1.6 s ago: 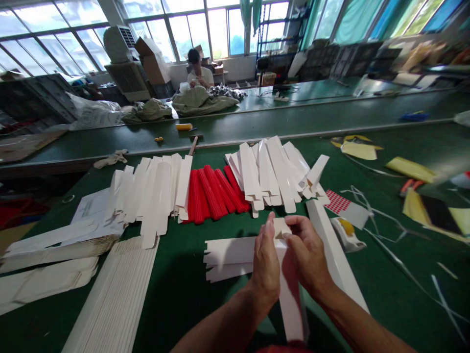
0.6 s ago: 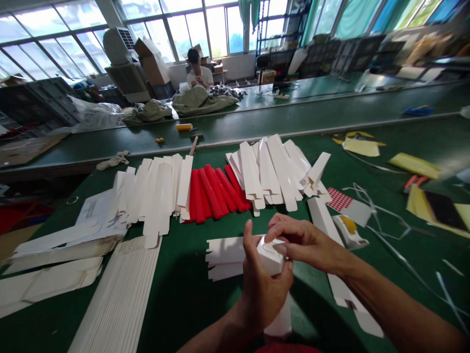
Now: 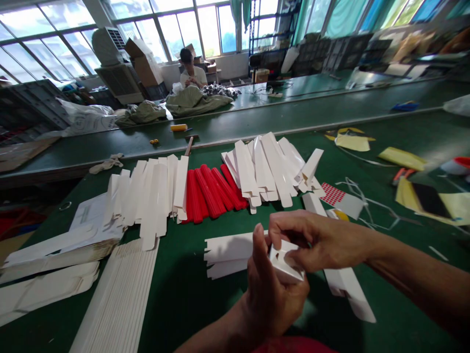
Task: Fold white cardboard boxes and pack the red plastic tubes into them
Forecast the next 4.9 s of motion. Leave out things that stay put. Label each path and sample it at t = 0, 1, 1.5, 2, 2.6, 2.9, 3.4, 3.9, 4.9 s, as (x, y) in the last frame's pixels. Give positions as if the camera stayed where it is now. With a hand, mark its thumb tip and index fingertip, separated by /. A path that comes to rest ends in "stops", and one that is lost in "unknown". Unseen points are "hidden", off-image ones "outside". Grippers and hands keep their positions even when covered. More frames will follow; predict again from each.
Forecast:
long white cardboard box: (284, 268) (290, 269) (264, 245) (333, 263) (361, 255) stops
long white cardboard box: (234, 247) (234, 247) (234, 247) (234, 247) (248, 239) (230, 218) (226, 226) (224, 221) hidden
left hand: (283, 264)/(256, 232) (291, 265)/(254, 241) (277, 240)/(259, 223) (255, 244)/(240, 219) (242, 246)/(242, 247) (246, 248)/(241, 247) (256, 236)/(238, 212) (261, 216)/(248, 211) (290, 235)/(268, 209)
right hand: (298, 262)/(285, 252) (296, 258)/(298, 253) (287, 279)/(273, 240) (314, 232)/(324, 219) (252, 251)/(248, 230) (264, 229)/(253, 223) (251, 249)/(247, 226) (253, 256)/(256, 233) (285, 221)/(285, 213)

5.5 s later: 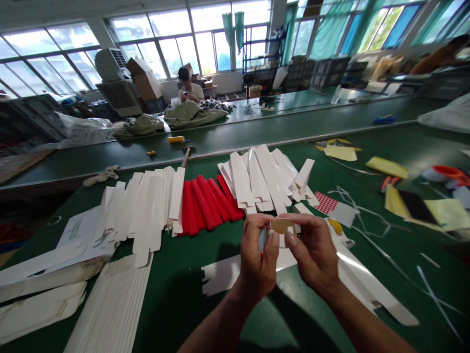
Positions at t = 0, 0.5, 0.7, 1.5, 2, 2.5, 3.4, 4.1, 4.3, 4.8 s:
long white cardboard box: (280, 235) (271, 234) (265, 230) (255, 226) (259, 232) (266, 239) (267, 235) (266, 239) (302, 247) (297, 255)
long white cardboard box: (234, 273) (234, 273) (234, 273) (234, 273) (234, 273) (234, 273) (234, 273) (234, 273) (251, 262) (244, 286)
left hand: (272, 233)/(274, 223) (262, 223)/(266, 212) (259, 218)/(268, 205) (250, 215)/(260, 212) (275, 231)/(250, 207) (282, 243)/(252, 212) (280, 240)/(246, 212) (251, 214)/(240, 200) (259, 258)/(244, 232) (248, 273)/(243, 266)
right hand: (290, 235)/(291, 221) (279, 233)/(283, 220) (277, 231)/(275, 222) (272, 222)/(260, 218) (271, 227)/(259, 224) (278, 240)/(271, 230) (269, 230)/(277, 229) (271, 249)/(274, 236) (293, 245)/(296, 231) (263, 288)/(245, 251)

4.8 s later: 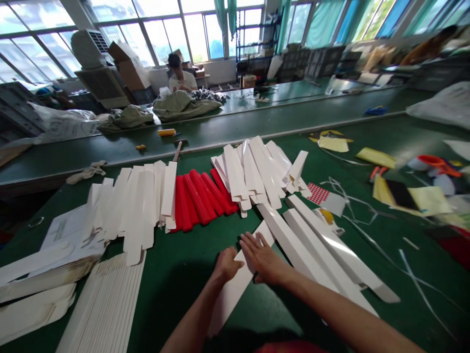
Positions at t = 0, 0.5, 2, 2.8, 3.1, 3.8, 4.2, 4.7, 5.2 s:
long white cardboard box: (239, 278) (218, 254) (245, 219) (248, 206) (255, 204) (246, 205) (242, 206) (239, 209) (237, 216)
left hand: (244, 264)/(239, 258) (158, 235)/(195, 217) (252, 200)/(239, 197) (257, 211)/(238, 197) (247, 216)/(249, 191) (241, 207)/(242, 193) (234, 197)/(235, 184) (234, 200)/(242, 187) (261, 220)/(223, 198)
right hand: (257, 278)/(240, 243) (244, 255)/(234, 229) (240, 248)/(240, 226) (261, 203)/(254, 192) (269, 196)/(257, 189) (251, 201)/(256, 192) (248, 208)/(247, 202) (244, 201)/(236, 195) (242, 212)/(232, 210)

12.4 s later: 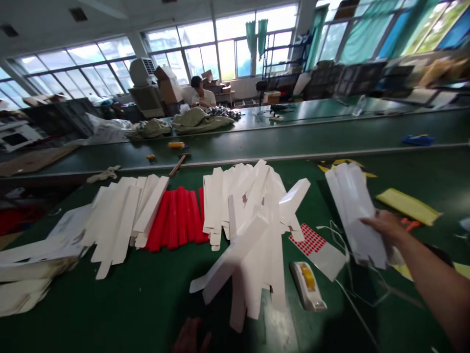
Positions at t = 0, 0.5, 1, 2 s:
long white cardboard box: (235, 257) (239, 254) (194, 252) (184, 270)
left hand: (204, 327)/(202, 320) (219, 302)/(205, 280) (199, 279)/(205, 278) (88, 307)/(125, 319)

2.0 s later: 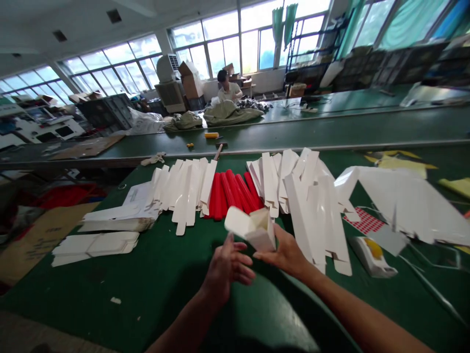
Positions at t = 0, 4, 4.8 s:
long white cardboard box: (258, 231) (246, 220) (242, 218)
left hand: (229, 232)/(246, 248) (250, 222)/(218, 204) (231, 224)/(225, 201)

